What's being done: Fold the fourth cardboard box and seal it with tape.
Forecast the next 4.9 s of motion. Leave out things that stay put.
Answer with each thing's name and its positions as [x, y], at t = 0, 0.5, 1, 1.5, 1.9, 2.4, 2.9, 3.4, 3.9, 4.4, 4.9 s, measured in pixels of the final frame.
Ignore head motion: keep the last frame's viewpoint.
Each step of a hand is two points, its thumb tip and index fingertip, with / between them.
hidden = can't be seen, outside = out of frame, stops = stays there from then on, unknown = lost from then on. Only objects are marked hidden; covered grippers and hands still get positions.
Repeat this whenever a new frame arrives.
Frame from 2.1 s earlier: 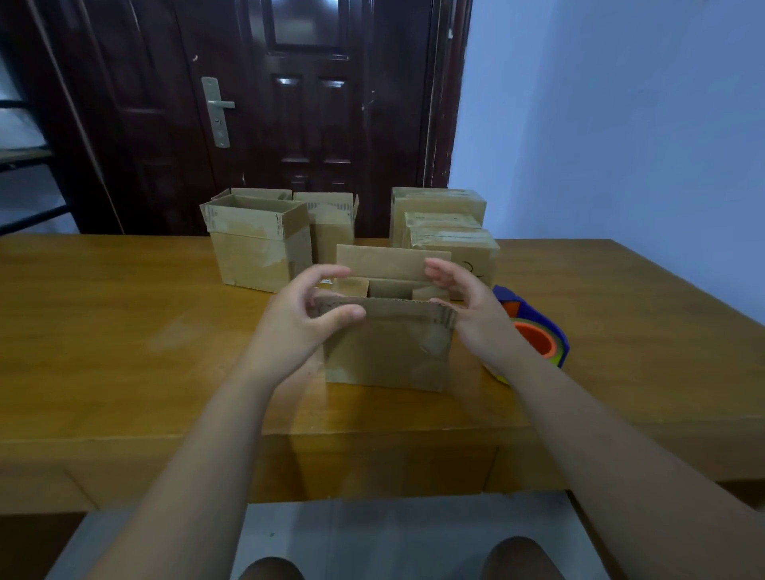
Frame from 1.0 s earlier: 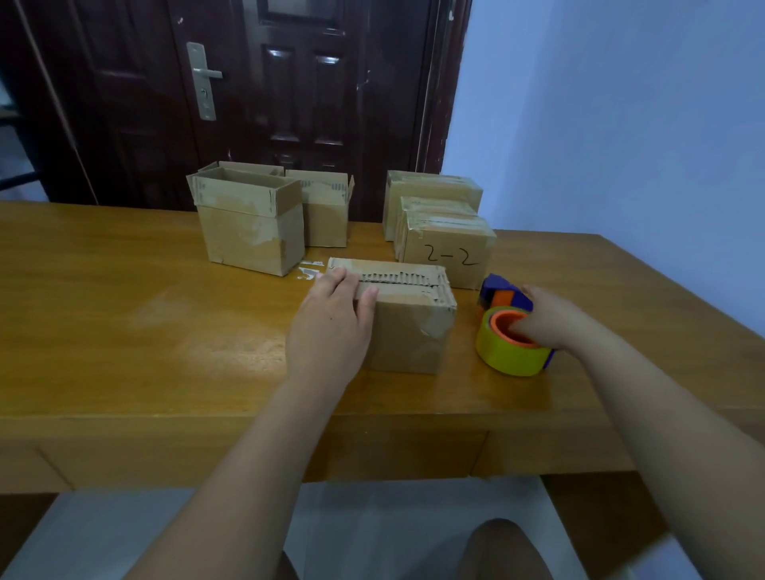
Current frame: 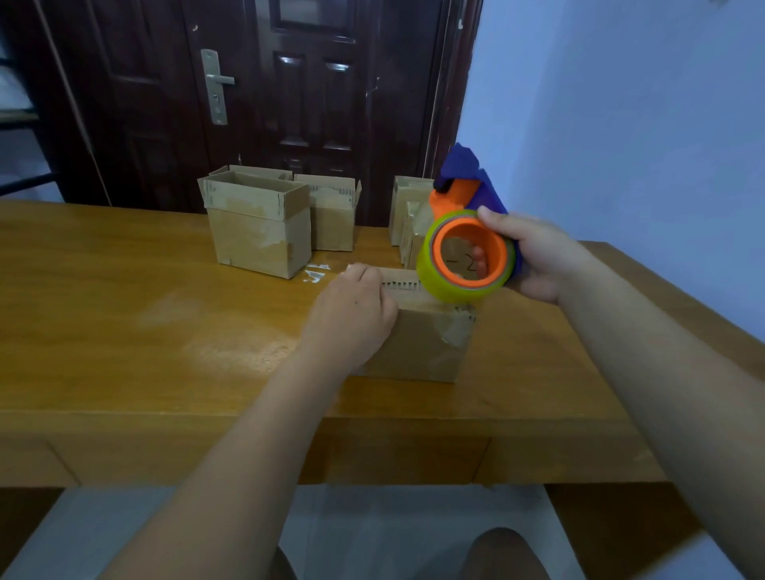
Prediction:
blue and orange tape dispenser: [469, 233] [404, 236] [403, 237] [392, 224] [389, 222] [394, 218] [391, 221] [391, 220] [398, 221] [416, 224] [465, 243]
left hand: [382, 280]/[379, 280] [366, 269]/[399, 274] [361, 254]/[375, 257] [338, 256]/[348, 274] [334, 261]/[351, 274] [338, 264]/[349, 296] [348, 276]/[355, 287] [358, 277]/[341, 261] [398, 272]/[368, 258] [380, 277]/[368, 257] [383, 279]/[375, 251]
right hand: [473, 214]/[465, 224] [397, 221]/[395, 182] [402, 228]/[400, 185] [401, 238]/[409, 181] [401, 236]/[413, 176] [404, 247]/[414, 191] [405, 247]/[413, 188] [404, 246]/[416, 189] [406, 243]/[421, 191] [424, 231]/[425, 180] [461, 245]/[445, 194]

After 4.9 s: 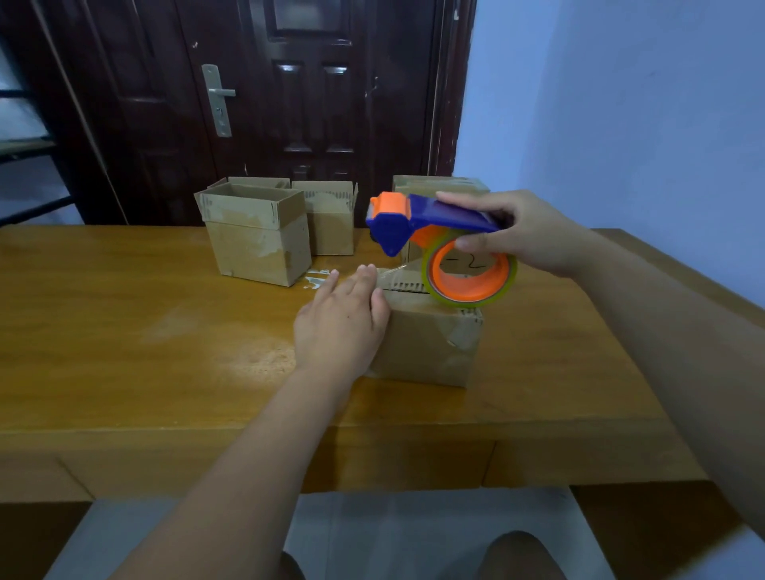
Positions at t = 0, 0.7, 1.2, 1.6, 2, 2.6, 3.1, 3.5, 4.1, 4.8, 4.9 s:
small brown cardboard box: [416, 330] [414, 329] [415, 329] [414, 331] [415, 329] [357, 328] [358, 329] [357, 327] [356, 326] [346, 321] [350, 321]
blue and orange tape dispenser: [448, 244] [470, 246] [512, 265] [517, 292] [514, 304] [451, 297] [484, 307] [530, 324] [511, 335] [519, 371] [523, 381]
left hand: [375, 284]/[367, 255] [373, 285]/[371, 261] [376, 284]/[374, 261] [373, 285]/[374, 264] [379, 285]/[380, 265] [431, 325]/[405, 274] [428, 324]/[408, 268] [429, 323]/[409, 268] [441, 347]/[423, 281] [439, 363]/[441, 286] [448, 359]/[439, 275]
right hand: [450, 244]/[431, 193] [477, 239]/[459, 189] [519, 259]/[507, 212] [522, 295]/[512, 248] [526, 306]/[524, 260] [439, 296]/[449, 258] [474, 310]/[481, 246] [526, 328]/[527, 261] [475, 325]/[452, 276] [487, 362]/[490, 361] [498, 371]/[498, 377]

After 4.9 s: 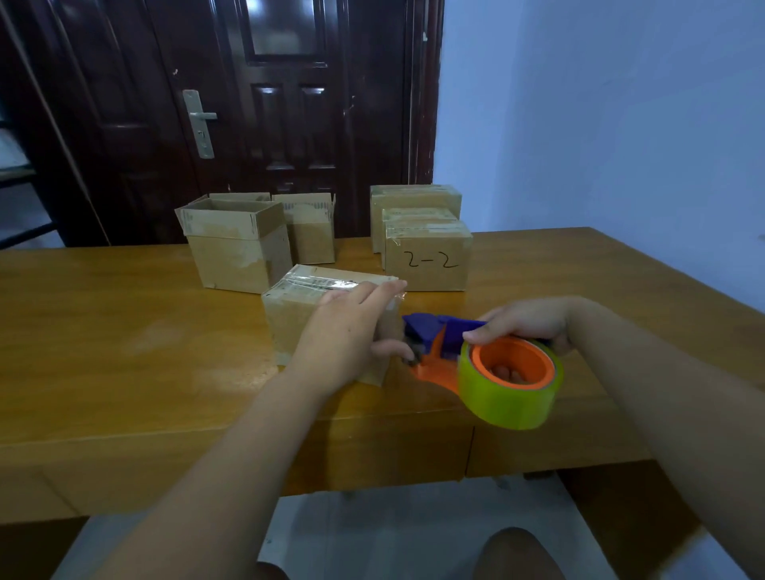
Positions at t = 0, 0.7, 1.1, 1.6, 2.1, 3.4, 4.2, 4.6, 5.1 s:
small brown cardboard box: [325, 318] [328, 320] [328, 320] [373, 322] [370, 311] stops
blue and orange tape dispenser: [490, 365] [505, 358] [495, 334] [501, 325] [493, 329] [474, 279] [472, 292] [481, 279] [465, 285]
left hand: [419, 348]/[407, 271] [410, 313]/[401, 271] [406, 307]/[398, 290] [387, 317]/[388, 246] [418, 289]/[424, 245] [384, 279]/[396, 276] [305, 279]/[316, 277] [316, 278]/[334, 302] [309, 292]/[322, 309]
right hand: [465, 355]/[470, 365] [493, 343]/[470, 369] [491, 317]/[459, 343] [505, 311]/[469, 331] [504, 311]/[471, 317] [457, 321]/[492, 246] [470, 327]/[464, 250] [470, 292]/[462, 228] [456, 296]/[441, 234]

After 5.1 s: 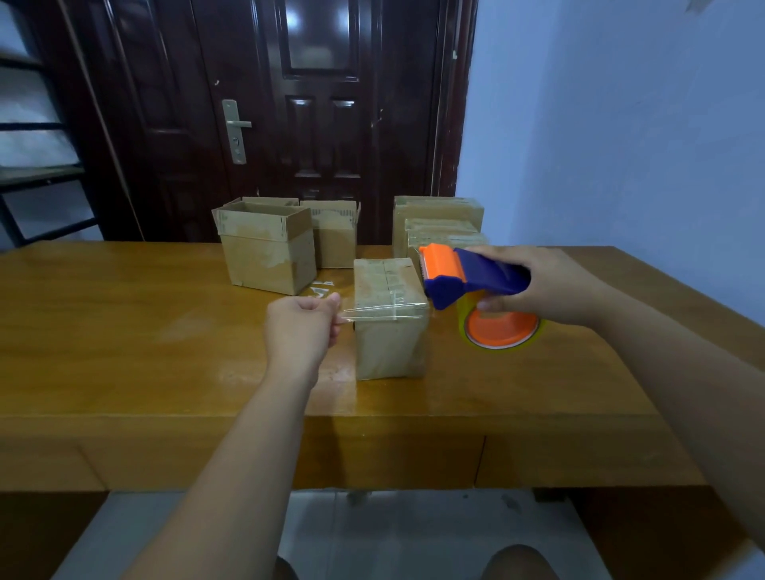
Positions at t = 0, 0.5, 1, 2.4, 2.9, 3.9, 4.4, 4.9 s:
small brown cardboard box: [390, 319] [390, 319] [390, 319] [374, 318] [380, 319] [377, 307] stops
blue and orange tape dispenser: [483, 294] [477, 309] [466, 323] [457, 325] [492, 322] [498, 321] [520, 387] [517, 363]
left hand: [333, 292]/[345, 310] [340, 307]/[343, 314] [346, 307]/[353, 316] [372, 316]/[367, 285] [355, 319]/[367, 278] [417, 344]/[412, 308] [435, 360]/[419, 319] [434, 332]/[420, 238]
right hand: [474, 305]/[462, 245] [473, 316]/[460, 266] [463, 325]/[459, 281] [451, 321]/[471, 259] [487, 321]/[483, 258] [453, 316]/[424, 294] [495, 371]/[489, 380] [498, 357]/[479, 373]

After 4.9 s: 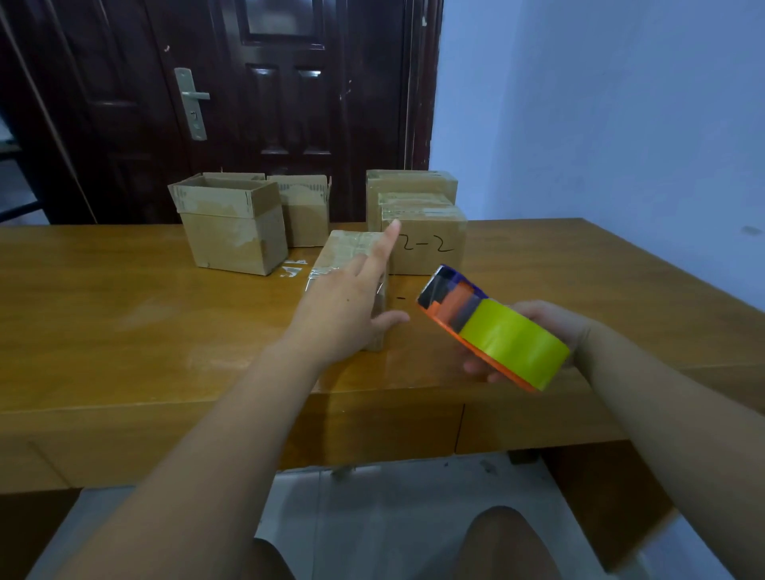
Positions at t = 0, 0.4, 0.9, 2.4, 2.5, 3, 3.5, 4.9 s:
blue and orange tape dispenser: [494, 330] [487, 311] stops
left hand: [411, 303]/[394, 205] [380, 288]/[396, 263] [374, 290]/[393, 253] [305, 279]/[322, 259] [305, 283]/[320, 262] [316, 283]/[322, 266] [332, 280]/[322, 266] [329, 274]/[320, 267]
right hand: [475, 325]/[456, 344] [481, 292]/[490, 303] [486, 282]/[499, 283] [391, 279]/[375, 256] [387, 280]/[372, 259] [383, 281]/[369, 257] [360, 295]/[368, 260] [375, 271]/[367, 262]

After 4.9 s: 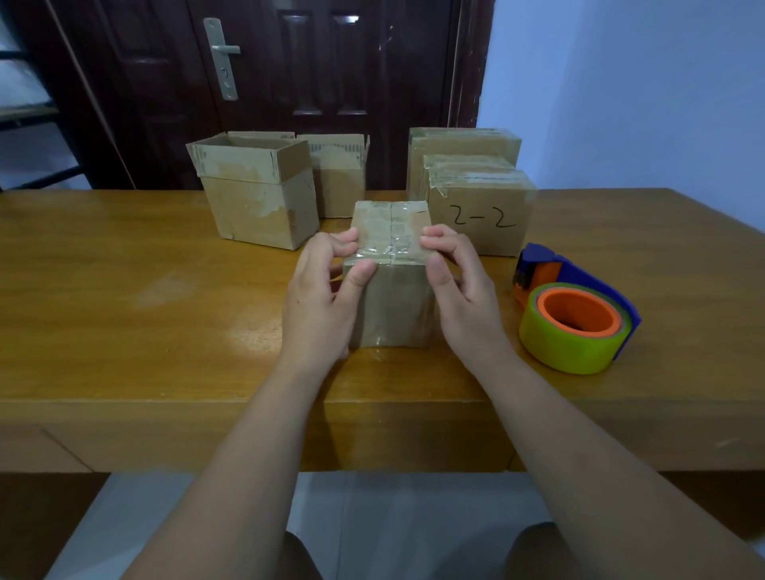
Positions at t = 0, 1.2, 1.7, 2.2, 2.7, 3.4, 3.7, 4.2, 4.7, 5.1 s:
small brown cardboard box: [391, 275] [372, 305] [416, 307] [419, 285] [421, 298] stops
blue and orange tape dispenser: [574, 311] [574, 311] [574, 311] [560, 292] [631, 296] [609, 298] [629, 326] [581, 309] [556, 263] [569, 239]
left hand: [369, 256]/[357, 246] [333, 242]/[335, 230] [403, 293]/[399, 250] [455, 253]/[432, 227] [627, 264]/[565, 226] [509, 244]/[522, 252] [477, 235]/[490, 254] [401, 234]/[419, 250] [334, 237]/[347, 248] [343, 241]/[353, 259]
right hand: [428, 254]/[416, 241] [411, 253]/[403, 260] [572, 268]/[570, 211] [590, 302]/[588, 303] [599, 317]/[635, 307] [565, 340]/[637, 256] [568, 367]/[640, 278] [546, 350]/[563, 246] [531, 299]/[535, 196] [542, 260]/[544, 145]

